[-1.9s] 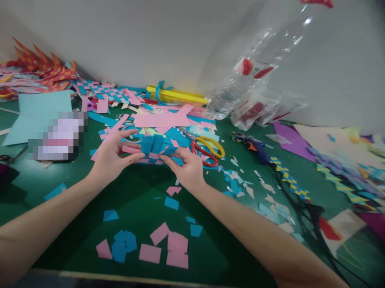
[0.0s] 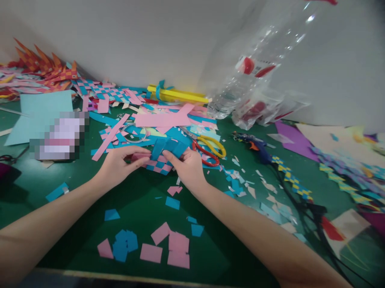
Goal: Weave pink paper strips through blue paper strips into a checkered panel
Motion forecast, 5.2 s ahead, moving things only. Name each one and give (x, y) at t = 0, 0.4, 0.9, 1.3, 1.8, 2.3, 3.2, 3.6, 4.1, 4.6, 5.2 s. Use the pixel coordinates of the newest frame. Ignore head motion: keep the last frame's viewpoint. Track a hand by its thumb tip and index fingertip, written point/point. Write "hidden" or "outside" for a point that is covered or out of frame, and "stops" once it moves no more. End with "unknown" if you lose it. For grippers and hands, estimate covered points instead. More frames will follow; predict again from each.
left hand: (150, 158)/(150, 154) (149, 157)/(150, 153) (151, 160)/(152, 159) (151, 160)/(151, 158) (150, 160)/(150, 158) (149, 159)/(150, 156) (147, 155)/(147, 154) (140, 148)/(141, 145) (140, 148)/(142, 146) (145, 154)/(144, 144) (150, 160)/(145, 163)
right hand: (161, 151)/(168, 164) (161, 151)/(174, 167) (158, 156)/(167, 163) (161, 151)/(175, 166) (160, 154)/(167, 161) (158, 154)/(166, 163) (161, 150)/(162, 151) (164, 148)/(169, 159) (166, 147)/(170, 159) (159, 157)/(163, 163) (156, 163)/(160, 162)

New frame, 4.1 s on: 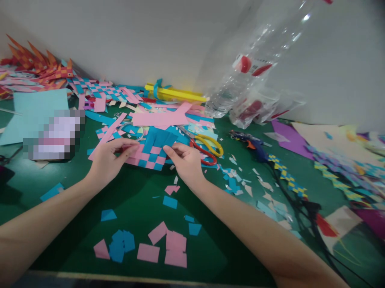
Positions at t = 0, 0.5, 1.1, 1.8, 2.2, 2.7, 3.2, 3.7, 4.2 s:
pink and blue woven paper panel: (153, 152) (151, 156) (150, 161) (150, 156) (152, 155) (154, 149) (154, 149) (154, 153) (154, 154)
left hand: (137, 147)/(139, 145) (142, 153)/(141, 143) (147, 159)/(142, 162) (145, 158)/(141, 161) (146, 160)/(142, 152) (142, 150)/(139, 148) (140, 148)/(136, 151) (140, 150)/(137, 155) (141, 151)/(135, 160)
right hand: (163, 146)/(167, 158) (156, 156)/(160, 162) (153, 162)/(157, 161) (156, 157)/(162, 160) (157, 155)/(164, 158) (165, 146)/(173, 154) (164, 146)/(172, 154) (158, 149)/(167, 151) (159, 148)/(158, 153)

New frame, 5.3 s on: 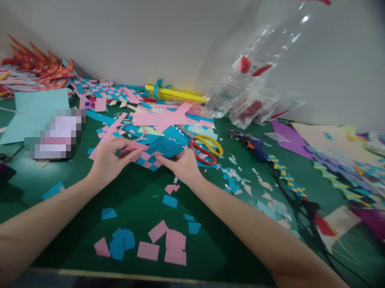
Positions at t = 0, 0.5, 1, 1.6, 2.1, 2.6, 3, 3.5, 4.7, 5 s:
pink and blue woven paper panel: (154, 152) (156, 145) (150, 149) (152, 150) (152, 150) (152, 154) (148, 162) (148, 162) (147, 164) (143, 161)
left hand: (140, 151)/(137, 154) (149, 160)/(147, 143) (144, 156)/(144, 153) (144, 157)/(144, 151) (140, 152)/(138, 158) (146, 158)/(144, 153) (148, 159)/(151, 160) (148, 159)/(152, 161) (148, 161)/(151, 164) (144, 156)/(143, 157)
right hand: (154, 157)/(156, 155) (161, 149)/(163, 149) (164, 148)/(174, 128) (159, 152)/(159, 152) (160, 151)/(160, 153) (157, 155)/(157, 157) (152, 163)/(149, 163) (153, 161)/(150, 165) (148, 169)/(147, 163) (147, 170)/(149, 166)

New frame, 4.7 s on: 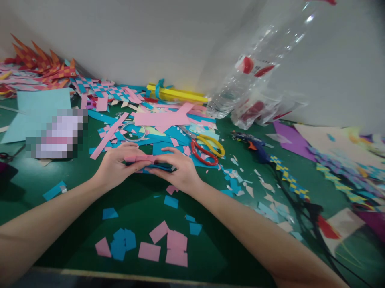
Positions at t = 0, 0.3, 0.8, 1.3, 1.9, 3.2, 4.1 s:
pink and blue woven paper panel: (149, 164) (145, 161) (151, 145) (153, 149) (154, 146) stops
left hand: (150, 161)/(153, 164) (145, 156)/(145, 157) (148, 154)/(149, 152) (146, 155)/(144, 157) (145, 155)/(143, 150) (141, 150)/(141, 140) (140, 145)/(138, 136)
right hand: (149, 169)/(148, 163) (149, 170)/(150, 166) (155, 157)/(158, 162) (160, 153)/(160, 153) (163, 151)/(163, 150) (164, 148)/(165, 146) (162, 151)/(163, 151)

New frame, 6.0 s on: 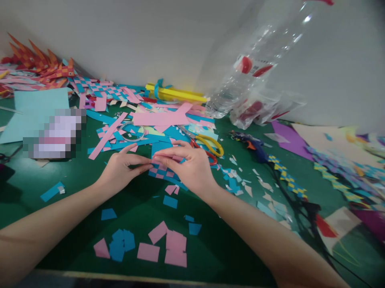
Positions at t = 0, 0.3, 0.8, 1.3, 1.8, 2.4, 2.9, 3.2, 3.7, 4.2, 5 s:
pink and blue woven paper panel: (159, 167) (157, 166) (154, 166) (149, 154) (145, 161) (143, 160) (147, 151) (150, 148) stops
left hand: (153, 165)/(155, 166) (155, 166)/(155, 163) (156, 168)/(154, 173) (145, 153)/(144, 155) (148, 157)/(144, 158) (145, 152)/(142, 154) (138, 146)/(136, 144) (140, 147)/(136, 136) (141, 152)/(139, 153) (138, 149)/(141, 153) (145, 155)/(140, 155)
right hand: (155, 158)/(152, 158) (155, 159)/(150, 163) (149, 167)/(146, 160) (157, 153)/(158, 148) (154, 159)/(154, 158) (155, 157)/(154, 149) (156, 154)/(160, 149) (162, 151)/(166, 145) (160, 154)/(162, 150) stops

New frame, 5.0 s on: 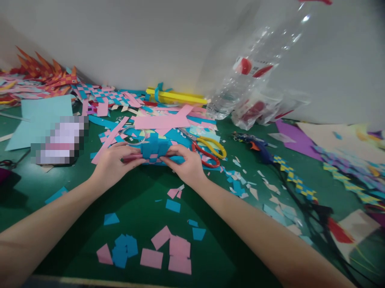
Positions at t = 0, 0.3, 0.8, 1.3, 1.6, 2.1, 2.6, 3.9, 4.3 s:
pink and blue woven paper panel: (153, 154) (153, 154) (153, 154) (153, 158) (146, 174) (143, 178) (141, 178) (146, 184) (147, 185)
left hand: (147, 159)/(142, 159) (147, 160)/(142, 160) (147, 161)/(141, 161) (138, 155)/(142, 145) (125, 144)/(130, 136) (130, 146)/(138, 144) (133, 149)/(141, 146) (155, 183)/(156, 163) (153, 178)/(155, 167)
right hand: (160, 158)/(163, 155) (159, 159)/(161, 152) (159, 159)/(160, 157) (165, 159)/(158, 160) (158, 175)/(150, 175) (154, 174)/(145, 172) (162, 166)/(152, 168) (163, 167)/(157, 175) (161, 169)/(156, 175)

